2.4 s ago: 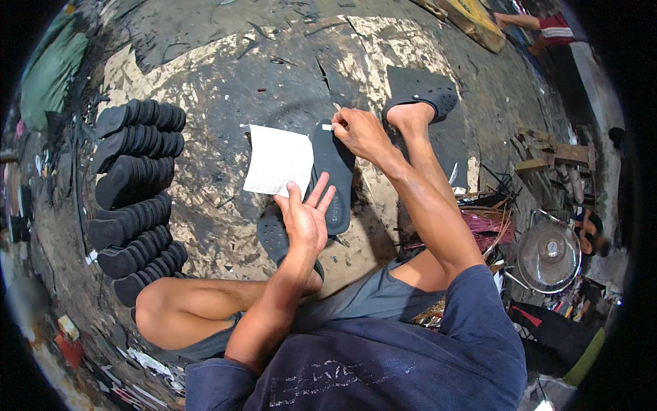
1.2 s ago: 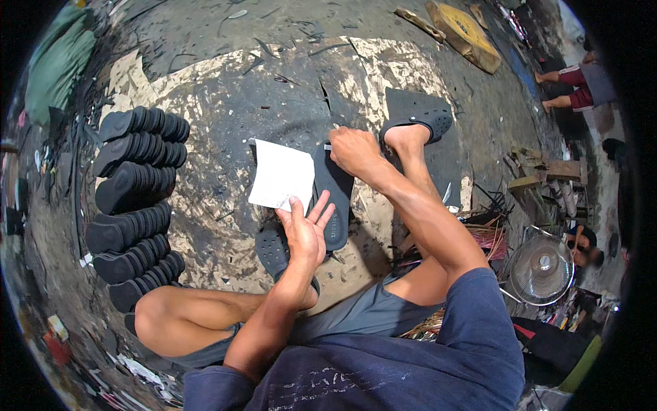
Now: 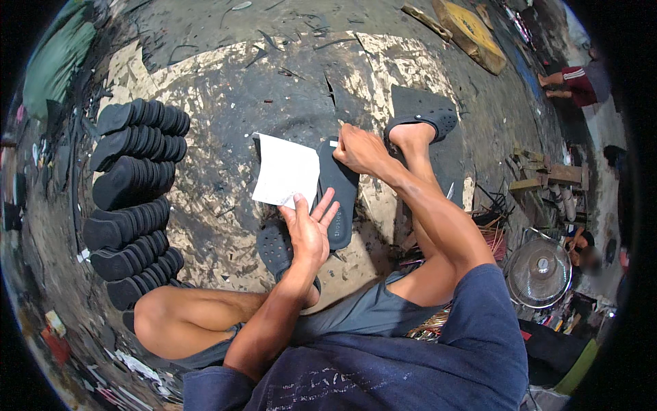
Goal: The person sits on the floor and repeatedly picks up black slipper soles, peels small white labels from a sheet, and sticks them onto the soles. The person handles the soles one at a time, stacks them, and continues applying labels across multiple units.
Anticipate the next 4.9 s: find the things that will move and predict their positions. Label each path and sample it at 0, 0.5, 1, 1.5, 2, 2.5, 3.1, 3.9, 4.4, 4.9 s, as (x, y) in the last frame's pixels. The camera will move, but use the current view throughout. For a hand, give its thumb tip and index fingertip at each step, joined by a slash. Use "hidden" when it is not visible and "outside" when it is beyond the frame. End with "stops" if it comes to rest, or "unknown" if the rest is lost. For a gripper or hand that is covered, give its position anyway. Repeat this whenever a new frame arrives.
white label sheet: (286, 173) (282, 175) (292, 179) (307, 238) (377, 261) (366, 268) (356, 259) (350, 215) (343, 223) (320, 222)
stack of black soles: (338, 193) (338, 193) (338, 193) (338, 193) (338, 193) (338, 193) (338, 193) (338, 193) (338, 193) (322, 173)
left hand: (294, 194)/(295, 190) (291, 193)/(290, 185) (295, 198)/(297, 188) (321, 251)/(325, 224) (357, 302)/(363, 265) (346, 245)/(357, 222) (321, 228)/(326, 208) (322, 208)/(329, 199) (317, 213)/(322, 206) (295, 195)/(305, 195)
right hand: (340, 145)/(347, 141) (341, 139)/(344, 134) (324, 190)/(325, 124) (364, 208)/(363, 123) (414, 219)/(410, 208) (382, 239)/(376, 228) (373, 228)/(364, 214) (345, 224)/(349, 211) (345, 214)/(345, 201) (339, 181)/(324, 184)

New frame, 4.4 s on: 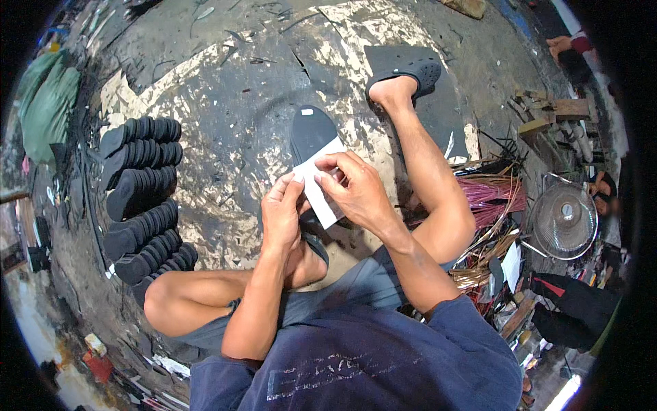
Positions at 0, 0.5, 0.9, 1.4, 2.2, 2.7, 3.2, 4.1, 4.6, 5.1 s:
white label sheet: (320, 182) (314, 192) (260, 149) (198, 176) (214, 248) stops
stack of black soles: (313, 139) (310, 143) (247, 99) (169, 112) (179, 110) stops
stack of black soles: (142, 158) (142, 158) (142, 158) (142, 158) (140, 161) (148, 171) (185, 185) (313, 168) (321, 167) (317, 173)
single black sole: hidden hidden hidden hidden hidden hidden hidden (283, 178) (219, 171) (225, 177)
left hand: (299, 179)/(304, 171) (288, 170)/(298, 168) (236, 134)/(245, 128) (192, 186)/(195, 193) (141, 166)/(118, 158) (145, 180)/(123, 165) (198, 219)/(169, 185) (281, 168)/(255, 160) (240, 150)/(207, 154) (209, 170)/(205, 168)
right hand: (323, 174)/(323, 162) (324, 147)/(316, 154) (255, 109)/(263, 112) (165, 103)/(189, 95) (174, 148)/(187, 152) (178, 165)/(183, 161) (247, 185)/(243, 175) (308, 158)/(331, 140) (314, 154)/(334, 139) (324, 155)/(348, 134)

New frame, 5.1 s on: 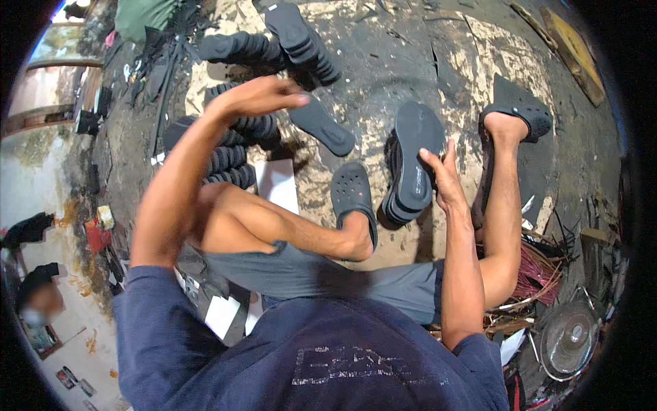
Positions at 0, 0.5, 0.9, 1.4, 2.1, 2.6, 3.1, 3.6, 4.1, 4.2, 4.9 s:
white label sheet: (277, 185) (275, 184) (279, 187) (268, 160) (415, 119) (434, 176) (433, 181) (431, 166) (425, 183) (449, 200) (444, 202)
left hand: (310, 109)/(303, 106) (310, 202)/(286, 180) (351, 163)/(342, 138) (260, 128)/(267, 110) (362, 110)/(374, 83) (398, 154)/(404, 142) (415, 168)/(419, 159) (407, 162)/(403, 149) (387, 156)/(388, 150) (406, 175)/(404, 165) (417, 215)/(416, 205)
right hand: (424, 150)/(449, 143) (469, 155)/(491, 149) (472, 160)/(488, 149) (483, 161)/(491, 149) (484, 89)/(477, 76) (473, 169)/(482, 162) (431, 167)/(435, 164) (427, 164)/(430, 139) (443, 157)/(472, 144) (442, 139)/(460, 126) (407, 121)/(418, 101)

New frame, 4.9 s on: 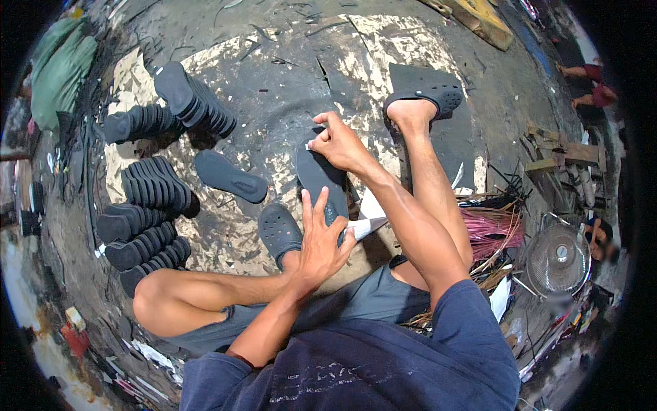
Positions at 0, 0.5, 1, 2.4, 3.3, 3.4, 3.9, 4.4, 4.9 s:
white label sheet: (368, 216) (370, 205) (371, 214) (344, 174) (344, 179) (339, 199) (370, 226) (369, 238) (354, 213)
short stack of labelled black soles: hidden hidden hidden (386, 172) (386, 172) (386, 172) (386, 172) (386, 172) (379, 158)
left hand: (348, 233)/(344, 224) (349, 227)/(345, 219) (345, 236)/(341, 228) (316, 187)/(312, 175) (316, 187)/(314, 174) (322, 193)/(324, 184) (351, 221)/(342, 218) (347, 234)/(340, 231) (310, 199)/(311, 196)
right hand: (312, 146)/(319, 122) (325, 135)/(335, 115) (334, 122)/(340, 124) (328, 182)/(332, 172) (332, 175)/(336, 156) (343, 147)/(353, 130) (334, 133)/(343, 120) (330, 143)/(336, 137) (384, 142)/(380, 127)

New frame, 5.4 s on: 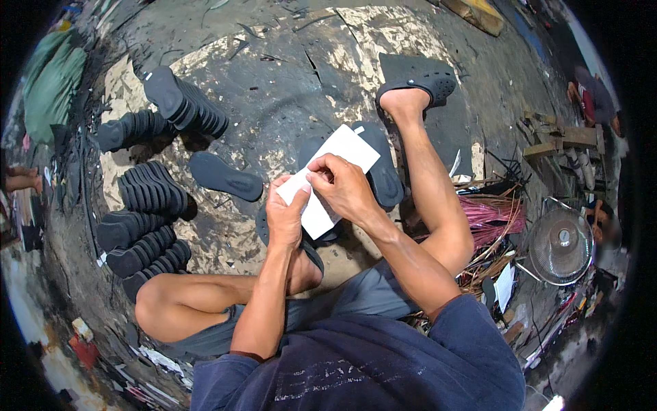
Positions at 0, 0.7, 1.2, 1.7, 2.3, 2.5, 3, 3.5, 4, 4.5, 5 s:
white label sheet: (328, 177) (325, 184) (363, 184) (363, 192) (341, 195) (324, 186) (306, 186) (298, 174) (307, 188) (353, 233) (357, 237)
short stack of labelled black soles: (381, 166) (381, 166) (381, 166) (381, 166) (371, 137) (365, 163) stops
left hand: (306, 187)/(293, 178) (302, 186)/(299, 173) (344, 216)/(336, 215) (340, 233)/(333, 231) (299, 193)/(291, 182) (285, 185)/(280, 182) (291, 186)/(279, 172) (290, 181)/(276, 165) (301, 196)/(293, 179) (339, 209)/(340, 207) (336, 216)/(332, 218)
right hand: (313, 175)/(316, 168) (324, 167)/(327, 150) (319, 143)/(328, 122) (322, 145)/(327, 145) (369, 125)/(364, 117) (379, 119)/(377, 107) (299, 172)/(304, 166) (302, 173)/(303, 157) (326, 143)/(337, 117) (314, 138)/(322, 123) (319, 140)/(323, 148)

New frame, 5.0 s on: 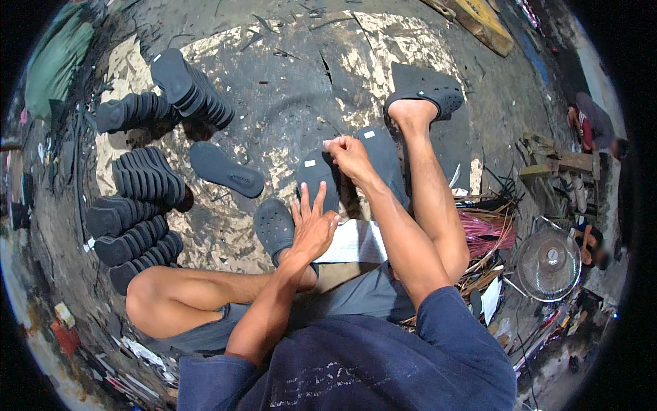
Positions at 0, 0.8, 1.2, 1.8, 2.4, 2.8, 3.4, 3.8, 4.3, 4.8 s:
white label sheet: (355, 241) (351, 252) (321, 247) (303, 226) (298, 191) (266, 143) (287, 173) (273, 195) (266, 184) (264, 183)
short stack of labelled black soles: (383, 164) (383, 164) (377, 179) (360, 183) (376, 150) (387, 94) stops
left hand: (336, 220)/(332, 221) (336, 226)/(334, 224) (311, 216)/(314, 220) (273, 195)/(272, 187) (262, 197)/(258, 182) (249, 158)/(253, 148) (273, 188)/(287, 164) (286, 183)/(281, 170) (273, 177)/(270, 168) (270, 172)/(270, 166)
right hand: (326, 141)/(328, 150) (325, 155)/(326, 148) (359, 142)/(360, 124) (352, 162)/(390, 140) (357, 147)/(391, 104) (391, 76)/(395, 82) (297, 153)/(294, 139) (286, 172)/(288, 159) (273, 167)/(274, 155) (275, 169)/(276, 157)

